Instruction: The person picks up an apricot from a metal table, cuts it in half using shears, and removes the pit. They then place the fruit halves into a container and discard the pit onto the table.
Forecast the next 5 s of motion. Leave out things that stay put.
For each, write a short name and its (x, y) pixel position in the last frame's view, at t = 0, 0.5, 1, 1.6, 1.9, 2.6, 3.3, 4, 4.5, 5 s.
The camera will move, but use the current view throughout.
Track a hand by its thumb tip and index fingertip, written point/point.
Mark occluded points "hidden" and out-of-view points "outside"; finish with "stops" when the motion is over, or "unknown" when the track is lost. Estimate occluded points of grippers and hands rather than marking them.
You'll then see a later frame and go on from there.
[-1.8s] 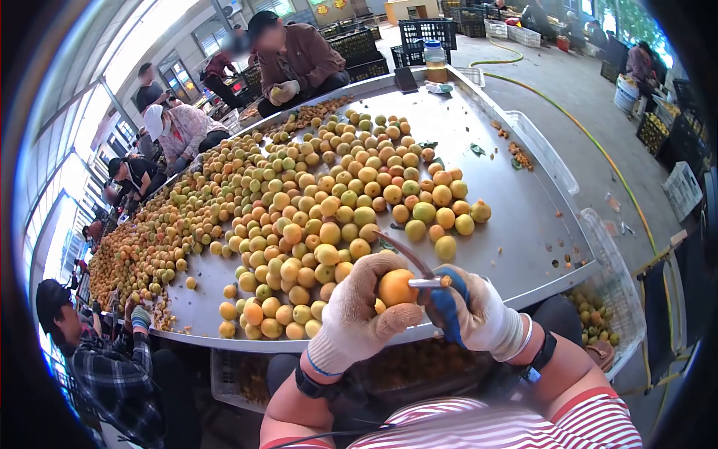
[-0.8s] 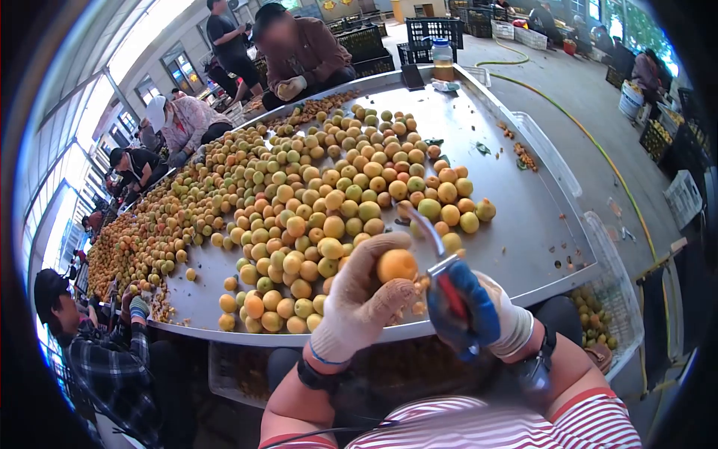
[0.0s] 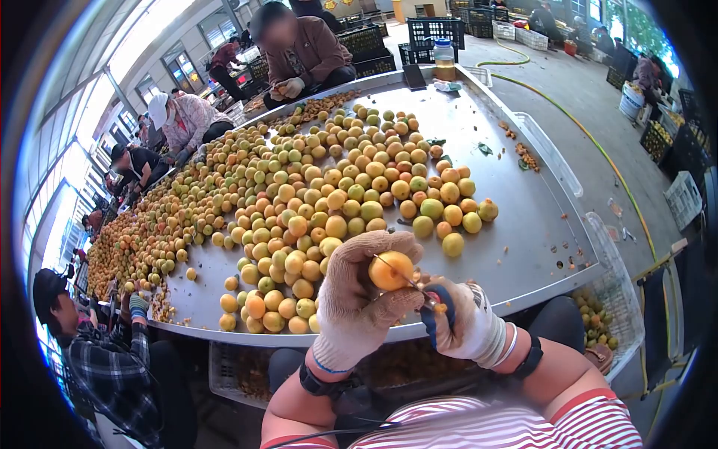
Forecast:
red-handled curved knife: (420, 287) (410, 293) (415, 289) (412, 286) (407, 288) (438, 249) (445, 247) (447, 247) (442, 249) (448, 239)
orange apricot: (390, 271) (391, 267) (391, 262) (388, 256) (372, 250) (426, 291) (419, 277) (418, 292) (409, 289) (421, 278)
left hand: (419, 301)/(388, 239) (373, 267)/(398, 246) (402, 276)/(394, 237) (387, 261)/(398, 240) (379, 262)/(373, 228) (443, 316)/(430, 257) (378, 264)/(400, 242) (438, 306)/(428, 275) (439, 297)/(426, 278) (437, 286)/(426, 283)
right hand: (426, 308)/(422, 284) (418, 309)/(418, 286) (419, 301)/(420, 284) (414, 298)/(422, 288) (411, 300)/(419, 290) (430, 269)/(414, 270) (455, 263)/(431, 292) (439, 271)/(428, 266) (431, 269)/(427, 269) (439, 253)/(429, 260)

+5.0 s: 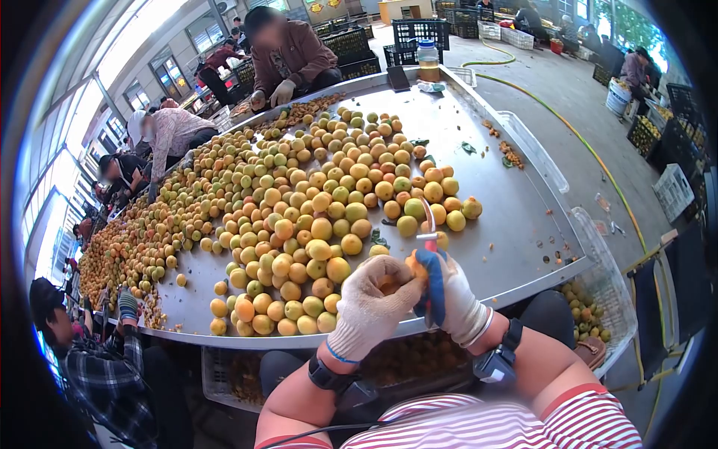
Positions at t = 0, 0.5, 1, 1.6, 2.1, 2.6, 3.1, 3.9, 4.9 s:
red-handled curved knife: (430, 237) (426, 239) (504, 179) (528, 171) (553, 165) (541, 169) (528, 177) stops
yellow apricot: (441, 240) (441, 240) (441, 240) (441, 240) (441, 247) (447, 219) hidden hidden hidden
greenish-yellow apricot: (455, 221) (455, 221) (455, 221) (455, 221) (455, 221) (455, 220) (498, 264) stops
left hand: (420, 283)/(409, 280) (410, 266)/(403, 250) (436, 348)/(439, 328) (447, 222)/(435, 201) (420, 231)/(411, 225) (458, 178)/(454, 170) (438, 235)/(438, 229) (417, 205)/(413, 193) (438, 207)/(429, 200)
right hand: (421, 251)/(412, 258) (417, 250)/(408, 252) (497, 189)/(484, 184) (520, 178)/(513, 175) (545, 171)/(530, 167) (531, 172)/(518, 172) (519, 183)/(506, 181) stops

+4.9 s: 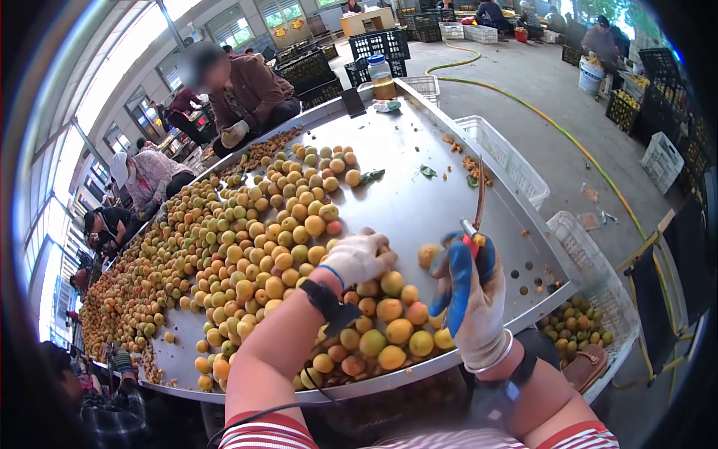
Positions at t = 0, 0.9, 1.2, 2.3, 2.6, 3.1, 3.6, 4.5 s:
red-handled curved knife: (472, 232) (384, 292) (353, 346) (339, 362) (340, 366) (341, 359) (340, 331) (325, 380)
small orange apricot: hidden (314, 341) (294, 381) (299, 366) (307, 368) (310, 368) (299, 347) (283, 363)
left hand: (389, 255)/(382, 246) (279, 311)/(342, 305) (281, 389)/(313, 345) (284, 372)/(304, 336) (300, 381)/(318, 341) (319, 380)/(321, 347) (304, 362)/(304, 322) (298, 381)/(273, 345)
right hand: (458, 246)/(448, 242) (386, 307)/(371, 302) (355, 357)/(341, 356) (341, 373)/(337, 377) (343, 376)/(338, 380) (343, 371)/(339, 365) (348, 338)/(340, 369) (331, 390)/(331, 380)

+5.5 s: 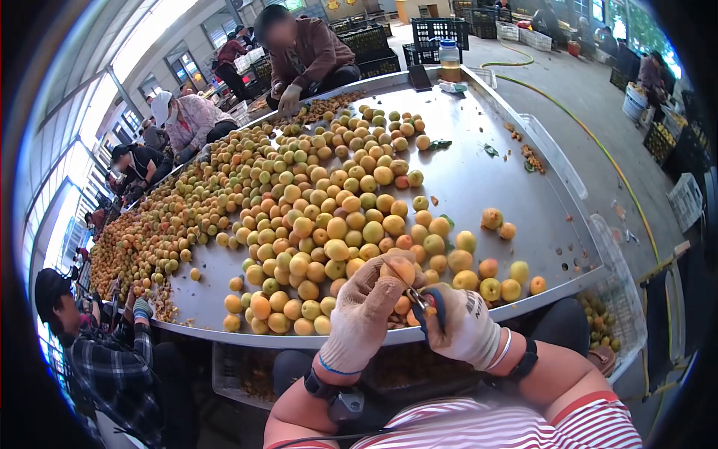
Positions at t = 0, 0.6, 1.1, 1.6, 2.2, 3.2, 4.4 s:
red-handled curved knife: (417, 297) (415, 295) (440, 259) (459, 245) (453, 255) (452, 258) (587, 170)
small orange apricot: (397, 272) (355, 257) (423, 289) (428, 279) (444, 294) (434, 282) hidden
left hand: (399, 282)/(403, 252) (370, 273)/(357, 235) (436, 309)/(426, 263) (406, 276)/(411, 248) (387, 253)/(393, 244) (428, 279)/(432, 276) (495, 231)/(498, 204)
right hand: (421, 310)/(425, 293) (422, 297)/(424, 293) (432, 307)/(426, 282) (457, 275)/(441, 269) (446, 276)/(437, 275) (441, 269)/(433, 262) (580, 170)/(561, 174)

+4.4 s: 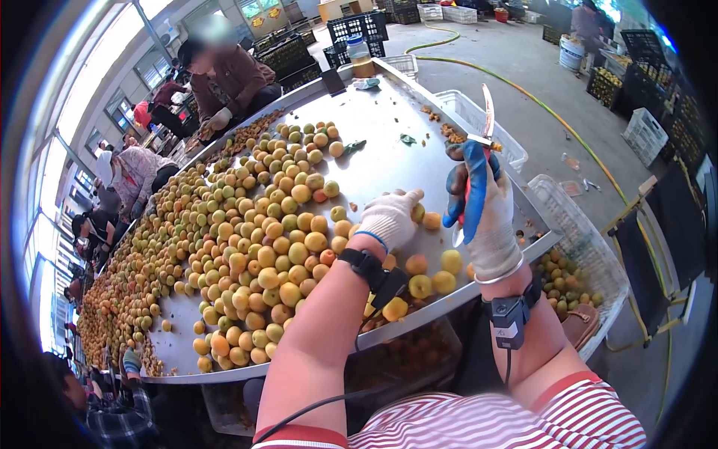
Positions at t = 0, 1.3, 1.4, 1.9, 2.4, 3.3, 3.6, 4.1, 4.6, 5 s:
red-handled curved knife: (485, 141) (331, 297) (333, 299) (351, 249) (327, 303) (327, 281) (332, 274) (352, 257) (353, 271) (348, 296)
large yellow-green apricot: (415, 212) (298, 290) (297, 289) (282, 292) (297, 312) (302, 298) (304, 300) (313, 307) (294, 324) (285, 335)
left hand: (413, 226)/(413, 197) (312, 300)/(288, 272) (310, 301)/(284, 275) (271, 310)/(275, 264) (308, 332)/(302, 284) (299, 310)/(306, 272) (304, 322)/(295, 268) (304, 329)/(305, 276) (265, 349)/(300, 281) (281, 374)/(293, 287)
right hand: (473, 145)/(454, 154) (340, 304)/(342, 303) (342, 306)/(344, 304) (356, 256)/(348, 263) (329, 313)/(321, 317) (340, 267)/(343, 319) (325, 297)/(321, 290) (343, 280)/(334, 281) (342, 294)/(334, 281) (341, 315)/(332, 302)

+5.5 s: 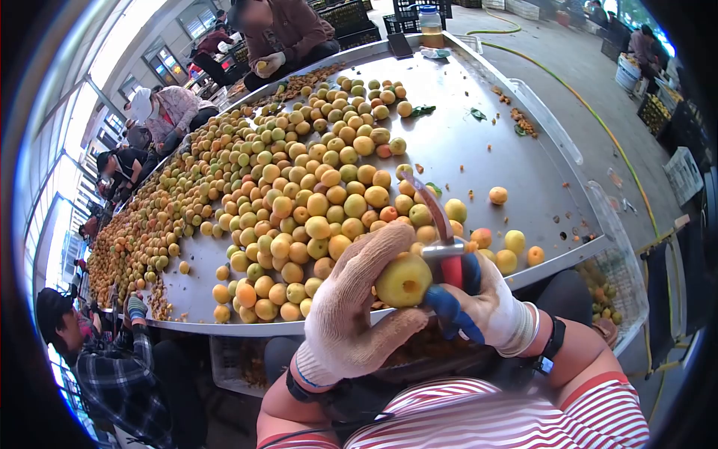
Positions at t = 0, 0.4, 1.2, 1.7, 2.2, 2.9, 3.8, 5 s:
red-handled curved knife: (447, 249) (471, 218) (462, 238) (482, 245) (491, 246) (457, 234) (440, 282) (406, 282)
large yellow-green apricot: (403, 281) (425, 280) (426, 302) (427, 308) (428, 310) (416, 290) (387, 270) (366, 248)
left hand: (420, 317)/(395, 235) (422, 315)/(403, 237) (449, 358)/(417, 254) (445, 355)/(414, 265) (446, 355)/(423, 269) (430, 307)/(409, 253) (417, 309)/(367, 243) (358, 271)/(352, 216)
right hand: (428, 288)/(424, 260) (452, 250)/(439, 239) (441, 294)/(430, 254) (450, 320)/(446, 246) (451, 323)/(450, 248) (426, 298)/(427, 245) (449, 295)/(433, 280) (412, 299)/(412, 282)

